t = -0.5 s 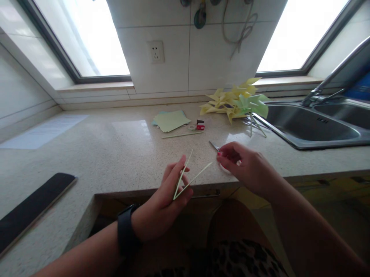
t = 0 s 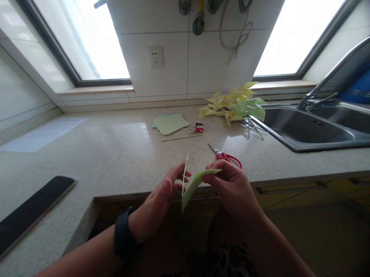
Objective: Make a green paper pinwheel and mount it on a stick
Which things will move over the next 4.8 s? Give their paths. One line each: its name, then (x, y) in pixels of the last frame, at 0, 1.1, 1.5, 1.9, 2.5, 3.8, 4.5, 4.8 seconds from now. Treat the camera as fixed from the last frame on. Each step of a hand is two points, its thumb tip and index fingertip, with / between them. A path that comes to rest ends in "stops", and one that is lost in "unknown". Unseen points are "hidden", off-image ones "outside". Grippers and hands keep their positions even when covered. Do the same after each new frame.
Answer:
folded light green paper: (191, 185) (188, 180) (187, 182) (195, 185) (202, 197) (196, 186) (192, 174) (194, 177)
left hand: (169, 176)/(188, 165) (178, 168)/(173, 172) (177, 170)/(173, 174) (190, 188)/(180, 171) (197, 203)/(202, 202) (194, 193)/(194, 190) (185, 181)/(177, 165) (187, 186)/(183, 157)
right hand: (202, 176)/(209, 175) (210, 171)/(215, 175) (194, 193)/(210, 175) (195, 190)/(208, 182) (204, 201)/(214, 197) (201, 190)/(215, 167) (203, 185)/(203, 186) (209, 180)/(203, 179)

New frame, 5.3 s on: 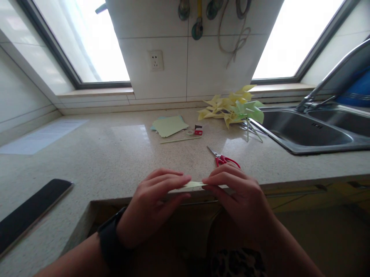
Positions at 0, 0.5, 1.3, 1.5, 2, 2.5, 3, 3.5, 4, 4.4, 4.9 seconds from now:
folded light green paper: (194, 185) (195, 189) (192, 190) (196, 189) (194, 178) (185, 190) (188, 195) (178, 170) (170, 156) (171, 157) (175, 160)
red-handled scissors: (221, 159) (221, 159) (221, 159) (221, 159) (221, 159) (221, 159) (221, 159) (226, 159) (215, 143) (208, 154) (210, 154)
left hand: (184, 194)/(194, 183) (182, 194)/(192, 189) (183, 196)/(190, 197) (181, 194)/(188, 193) (175, 185)/(182, 185) (188, 211)/(188, 178) (184, 201)/(195, 188) (182, 172)/(184, 174) (165, 144)/(174, 157) (164, 144)/(178, 159) (166, 146)/(179, 162)
right hand: (207, 185)/(205, 187) (203, 186)/(205, 190) (198, 192)/(197, 198) (213, 184)/(211, 189) (233, 177)/(231, 179) (218, 187)/(217, 189) (223, 163)/(223, 164) (226, 163)/(236, 168) (231, 163)/(212, 169) (227, 175)/(204, 170) (229, 177)/(204, 171)

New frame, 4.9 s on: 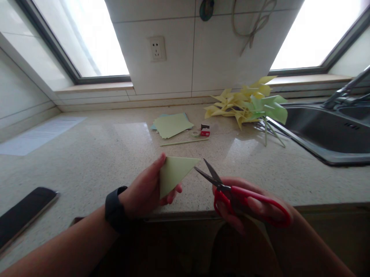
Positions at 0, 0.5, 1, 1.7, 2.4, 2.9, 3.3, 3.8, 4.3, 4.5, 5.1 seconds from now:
folded light green paper: (175, 171) (178, 176) (183, 186) (190, 199) (191, 198) (190, 198) (189, 197) (190, 195) (195, 200) stops
red-handled scissors: (233, 193) (241, 195) (252, 198) (256, 207) (253, 207) (250, 208) (246, 206) (245, 205) (248, 208) (247, 207) (244, 207)
left hand: (165, 153)/(181, 173) (178, 173)/(180, 179) (182, 188)/(186, 199) (185, 204)/(196, 211) (186, 202)/(196, 208) (186, 202)/(195, 207) (185, 201)/(195, 202) (185, 200)/(195, 198) (189, 203)/(196, 213) stops
right hand: (251, 206)/(213, 188) (267, 202)/(222, 188) (280, 209)/(251, 210) (291, 220)/(250, 215) (285, 222)/(253, 213) (280, 222)/(253, 210) (269, 220)/(252, 209) (267, 218)/(253, 209) (274, 223)/(251, 210) (274, 223)/(251, 211) (266, 220)/(251, 211)

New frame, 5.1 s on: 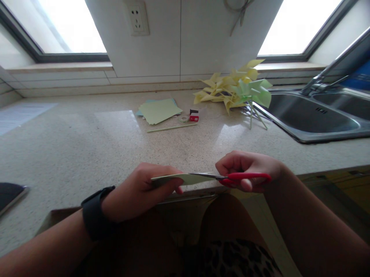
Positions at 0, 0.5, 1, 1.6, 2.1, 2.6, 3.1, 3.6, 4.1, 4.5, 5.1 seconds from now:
folded light green paper: (186, 179) (191, 183) (194, 186) (191, 184) (195, 187) (196, 188) (196, 188) (198, 190) (198, 189) (199, 190) (201, 191)
red-handled scissors: (230, 178) (232, 180) (232, 182) (230, 180) (233, 183) stops
left hand: (180, 183)/(186, 193) (182, 186)/(192, 196) (186, 192)/(201, 189) (182, 186)/(201, 181) (184, 193)/(204, 184) (186, 192)/(205, 182) (187, 193)/(207, 183) (192, 196)/(212, 184) stops
right hand: (249, 190)/(236, 185) (258, 193)/(236, 186) (259, 199)/(236, 187) (250, 198)/(235, 186) (259, 201)/(237, 187) (258, 201)/(238, 188) (248, 206)/(239, 187) (253, 208)/(238, 187) (247, 208)/(238, 187) stops

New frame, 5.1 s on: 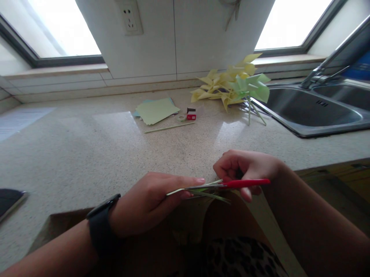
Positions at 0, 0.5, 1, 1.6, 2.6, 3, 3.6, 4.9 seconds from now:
folded light green paper: (198, 191) (198, 191) (198, 191) (191, 178) (167, 156) (162, 148) (168, 116) (161, 128)
red-handled scissors: (229, 184) (229, 184) (229, 183) (232, 183) (214, 136) (216, 130) stops
left hand: (190, 195)/(207, 184) (191, 194)/(208, 184) (190, 194)/(207, 186) (186, 189)/(200, 173) (167, 156)/(171, 153) (159, 145)/(167, 146) (156, 132)/(153, 135) (157, 132)/(163, 136)
right hand: (247, 205)/(236, 186) (246, 205)/(235, 186) (246, 205)/(235, 186) (253, 203)/(236, 183) (218, 136)/(224, 142) (177, 142)/(175, 144) (175, 113)/(173, 120) (177, 119)/(178, 127)

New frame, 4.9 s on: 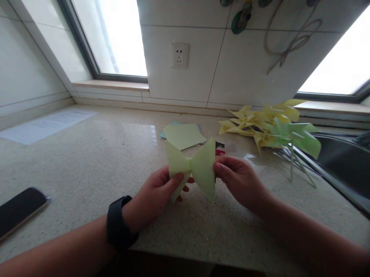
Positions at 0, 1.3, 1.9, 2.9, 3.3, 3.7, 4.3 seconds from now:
folded light green paper: (191, 168) (192, 167) (194, 162) (194, 163) (187, 177) (191, 183) (199, 189)
left hand: (187, 172)/(190, 175) (184, 172)/(189, 174) (188, 179)/(187, 178) (186, 177)/(194, 174) (190, 183)/(194, 178) (190, 185)/(194, 190) (190, 194)/(194, 193)
right hand: (212, 165)/(210, 172) (212, 176)/(218, 149) (209, 174)/(217, 152) (208, 177)/(211, 171) (201, 196)/(199, 184) (210, 177)/(211, 179) (207, 194)/(206, 195)

